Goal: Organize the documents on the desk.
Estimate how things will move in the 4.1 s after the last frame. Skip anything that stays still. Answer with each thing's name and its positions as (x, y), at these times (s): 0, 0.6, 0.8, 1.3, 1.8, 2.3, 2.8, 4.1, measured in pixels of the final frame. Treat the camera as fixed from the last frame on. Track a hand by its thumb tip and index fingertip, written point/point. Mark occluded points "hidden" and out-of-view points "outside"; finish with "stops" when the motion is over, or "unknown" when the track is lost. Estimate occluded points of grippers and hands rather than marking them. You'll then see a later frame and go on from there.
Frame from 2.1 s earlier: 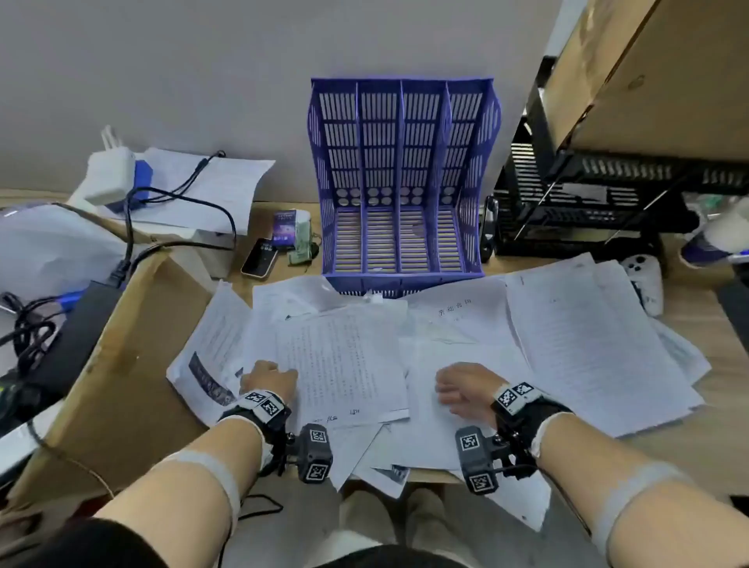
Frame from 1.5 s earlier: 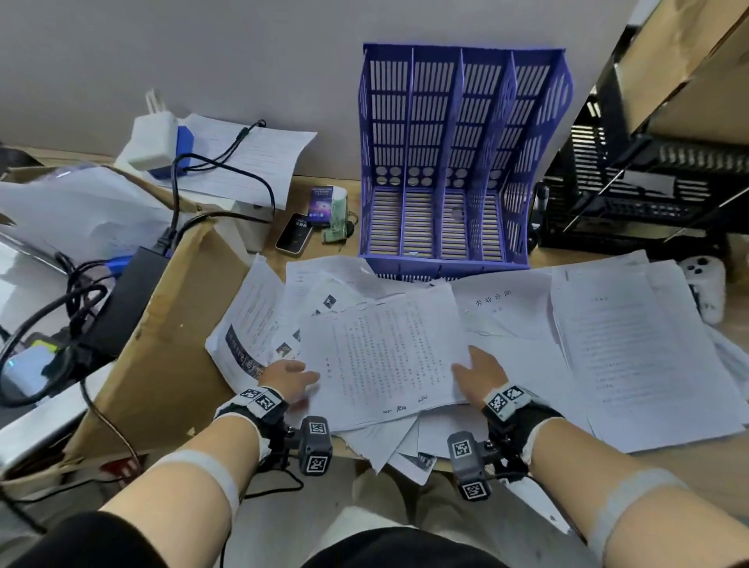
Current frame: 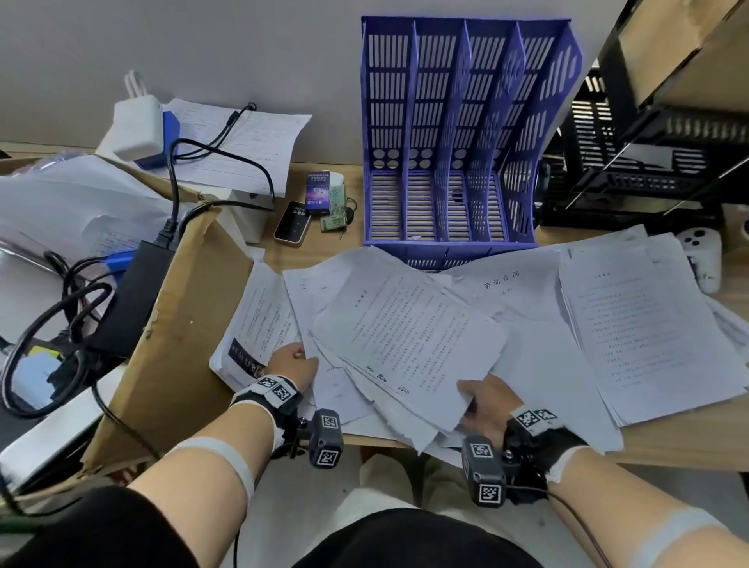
stack of printed text pages: (407, 334) (375, 336) (355, 336) (400, 278) (341, 301) (347, 360) (352, 348) (381, 355)
blank-backed sheaf of papers: (541, 375) (541, 375) (541, 375) (541, 375) (541, 375) (541, 375) (559, 385) (646, 201)
left hand: (316, 360)/(311, 366) (337, 367)/(334, 350) (317, 377)/(313, 354) (363, 289)/(352, 274) (302, 298)/(284, 314) (299, 355)/(274, 342) (408, 385)/(406, 375) (460, 233)/(462, 231)
right hand: (459, 396)/(448, 384) (428, 396)/(429, 406) (441, 350)/(463, 338) (453, 261)/(447, 232) (504, 381)/(511, 342) (505, 380)/(513, 322) (509, 365)/(532, 314) (544, 250)/(587, 222)

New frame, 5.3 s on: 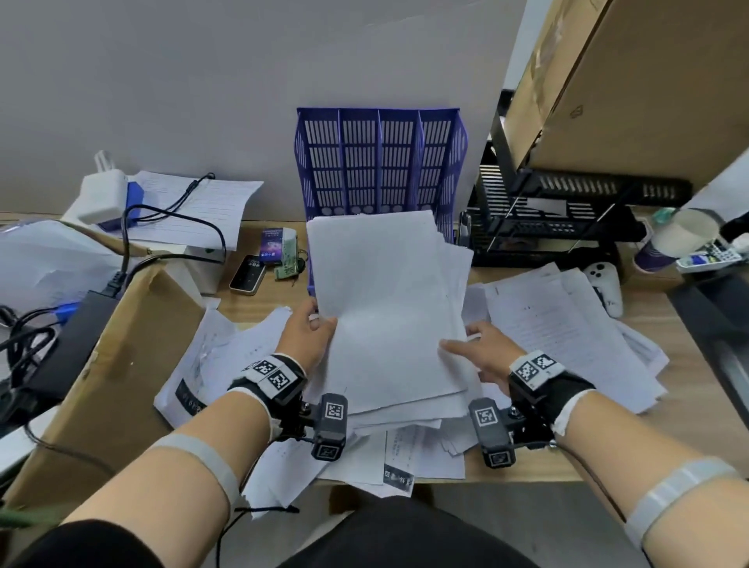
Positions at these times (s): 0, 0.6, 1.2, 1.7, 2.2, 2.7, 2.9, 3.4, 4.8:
blank-backed sheaf of papers: (389, 314) (392, 351) (392, 344) (369, 333) (374, 335) (368, 329) (365, 324) (319, 272) (244, 366)
half-page text document: hidden hidden hidden hidden hidden hidden (399, 395) (399, 395) (370, 355)
left hand: (339, 319)/(340, 303) (349, 391)/(350, 333) (366, 363)/(373, 362) (360, 378)/(367, 365) (361, 375)/(369, 370) (345, 370)/(355, 371) (331, 366)/(308, 336) (293, 303)/(300, 306) (341, 373)/(334, 368)
right hand: (438, 339)/(457, 334) (462, 367)/(463, 360) (414, 405)/(424, 361) (400, 423)/(400, 350) (416, 402)/(393, 369) (407, 394)/(387, 379) (424, 349)/(414, 350) (441, 287)/(465, 259) (422, 367)/(410, 354)

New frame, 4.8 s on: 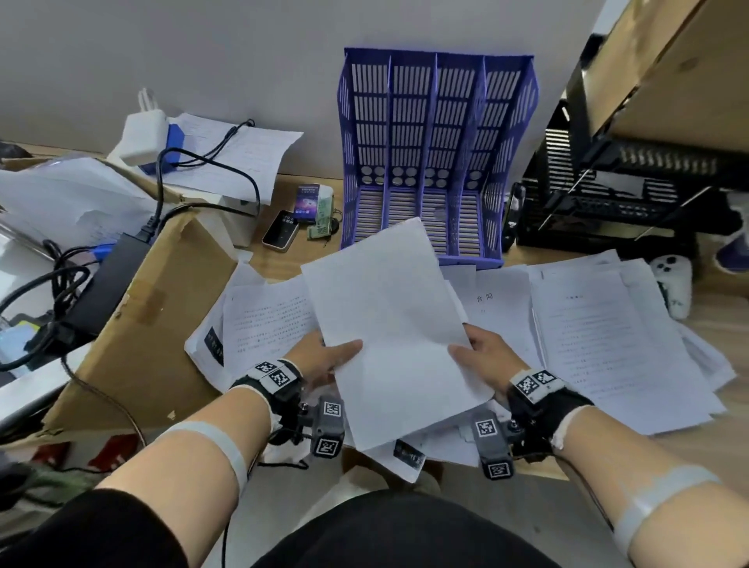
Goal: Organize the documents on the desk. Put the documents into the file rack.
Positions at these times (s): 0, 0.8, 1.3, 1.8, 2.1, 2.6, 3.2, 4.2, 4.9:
half-page text document: (396, 334) (395, 311) (315, 340) (290, 358) (260, 334) (260, 334) hidden hidden hidden
document with sparse signature page: hidden hidden (427, 344) (425, 349) (414, 355) (403, 301) (308, 350) (304, 378) (301, 214)
left hand: (364, 344)/(357, 336) (358, 328)/(341, 297) (282, 349)/(286, 350) (261, 367)/(234, 352) (341, 339)/(338, 313) (364, 288)/(372, 289) (253, 368)/(249, 358) (287, 385)/(267, 385) (301, 255)/(280, 238)
right hand: (450, 348)/(438, 333) (422, 298)/(417, 287) (419, 349)/(418, 341) (463, 379)/(487, 360) (483, 350)/(474, 355) (443, 272)/(437, 268) (361, 343)/(377, 336) (348, 369)/(348, 357) (395, 234)/(397, 216)

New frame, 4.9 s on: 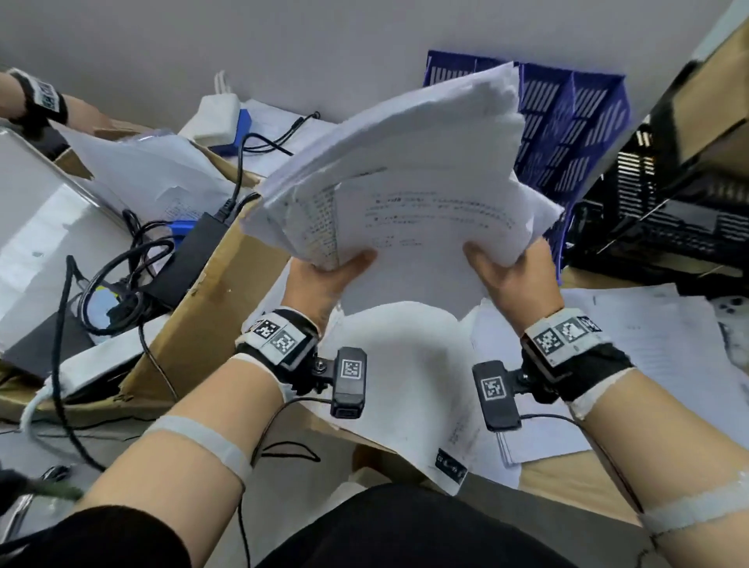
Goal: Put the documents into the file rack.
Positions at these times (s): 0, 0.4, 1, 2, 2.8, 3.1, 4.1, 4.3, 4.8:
document with sparse signature page: (415, 217) (458, 292) (477, 306) (607, 386) (607, 386) (607, 386) hidden hidden hidden
lined form sheet: (398, 369) (398, 369) (398, 369) (417, 376) (427, 351) (459, 344) (593, 393) stops
handout with black stripe: hidden hidden hidden hidden hidden hidden (413, 403) (418, 413) (417, 362)
left hand: (374, 254)/(352, 234) (413, 281)/(399, 256) (433, 293)/(419, 281) (362, 361)/(345, 342) (411, 331)/(419, 321) (424, 315)/(434, 304) (360, 377)/(330, 349) (365, 389)/(330, 366) (369, 309)/(372, 291)
right hand: (474, 244)/(478, 226) (494, 291)/(503, 267) (497, 324)/(499, 300) (484, 404)/(482, 393) (409, 367)/(402, 342) (475, 353)/(490, 335) (546, 404)/(538, 386) (485, 410)/(477, 387) (461, 376)/(475, 330)

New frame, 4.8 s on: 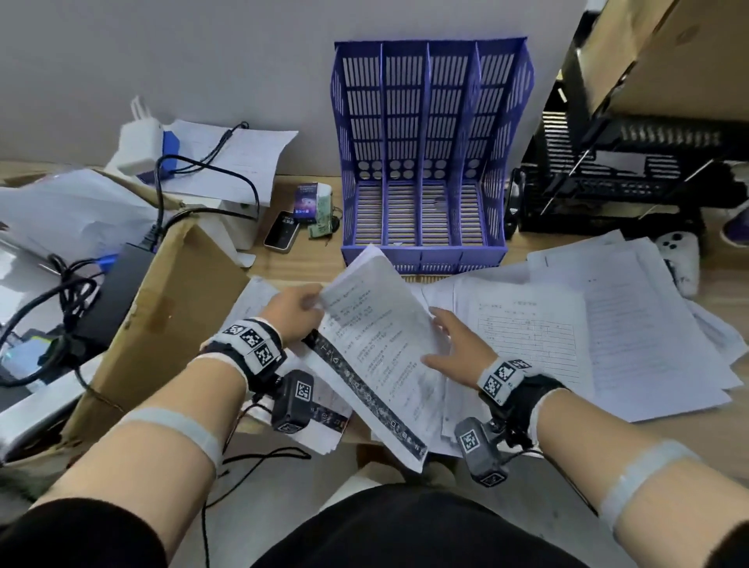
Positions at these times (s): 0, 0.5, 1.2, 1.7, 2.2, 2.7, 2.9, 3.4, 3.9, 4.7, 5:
handout with black stripe: (380, 351) (473, 310) (517, 374) (524, 373) (539, 371) (533, 357) (532, 361) hidden hidden hidden hidden
contract with title cover page: hidden hidden hidden hidden hidden (423, 308) (420, 281) (512, 311) (534, 364) (520, 374) (520, 374)
sheaf with two black stripes: hidden (415, 422) (415, 422) (415, 422) (415, 422) (415, 422) (415, 422) (415, 422) (422, 361) (444, 261) (442, 265)
left hand: (321, 309)/(324, 291) (418, 231)/(407, 223) (495, 365)/(465, 365) (479, 324)/(464, 350) (443, 318)/(438, 326) (370, 282)/(382, 274) (373, 256)/(385, 247) (432, 265)/(442, 267) (400, 338)/(388, 329) (372, 271)/(373, 265) (385, 273)/(387, 264)
right hand: (423, 357)/(431, 310) (534, 319)/(537, 333) (561, 388)/(564, 374) (557, 378)/(563, 372) (589, 370)/(583, 358) (569, 365)/(566, 351) (566, 343)/(596, 326) (556, 321)/(546, 310) (581, 387)/(599, 376) (483, 263)/(481, 225) (499, 261)/(491, 243)

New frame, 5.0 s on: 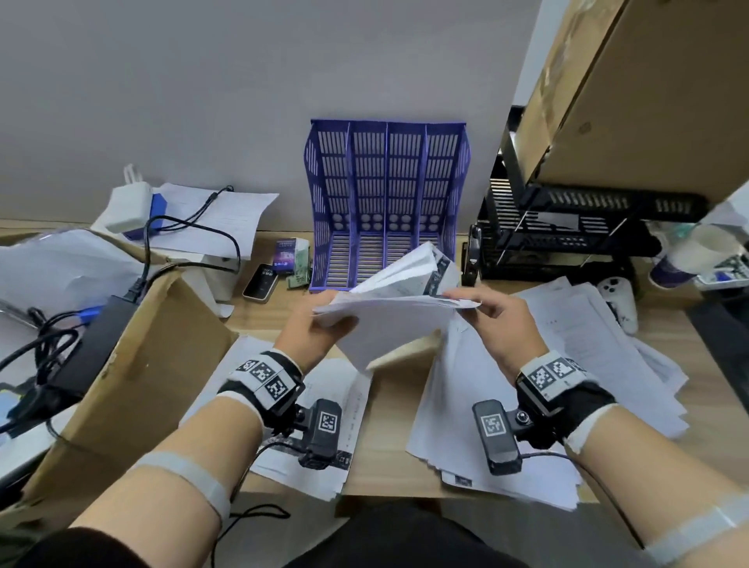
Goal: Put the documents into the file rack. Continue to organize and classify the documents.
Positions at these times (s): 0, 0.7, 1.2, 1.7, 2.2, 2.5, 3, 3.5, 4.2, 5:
sheaf with two black stripes: (398, 307) (412, 300) (477, 311) (525, 403) (482, 388) (482, 388) (482, 388) (482, 388) hidden hidden
thick black-striped handout stack: (298, 410) (298, 410) (298, 410) (298, 410) (285, 411) (290, 406) (313, 381) (365, 360) (559, 392) (457, 373)
left hand: (355, 318)/(357, 309) (377, 297)/(384, 320) (439, 325)/(409, 281) (413, 383)/(414, 380) (268, 453)/(248, 466) (261, 423)/(258, 444) (294, 384)/(300, 368) (372, 327)/(400, 305) (460, 380)/(440, 361) (366, 399)/(355, 394)
right hand: (455, 305)/(447, 289) (432, 344)/(460, 283) (502, 336)/(493, 321) (564, 416)/(579, 403) (392, 425)/(394, 412) (383, 437)/(387, 421) (418, 407)/(419, 398) (458, 348)/(459, 337) (571, 432)/(582, 425) (468, 410)/(455, 392)

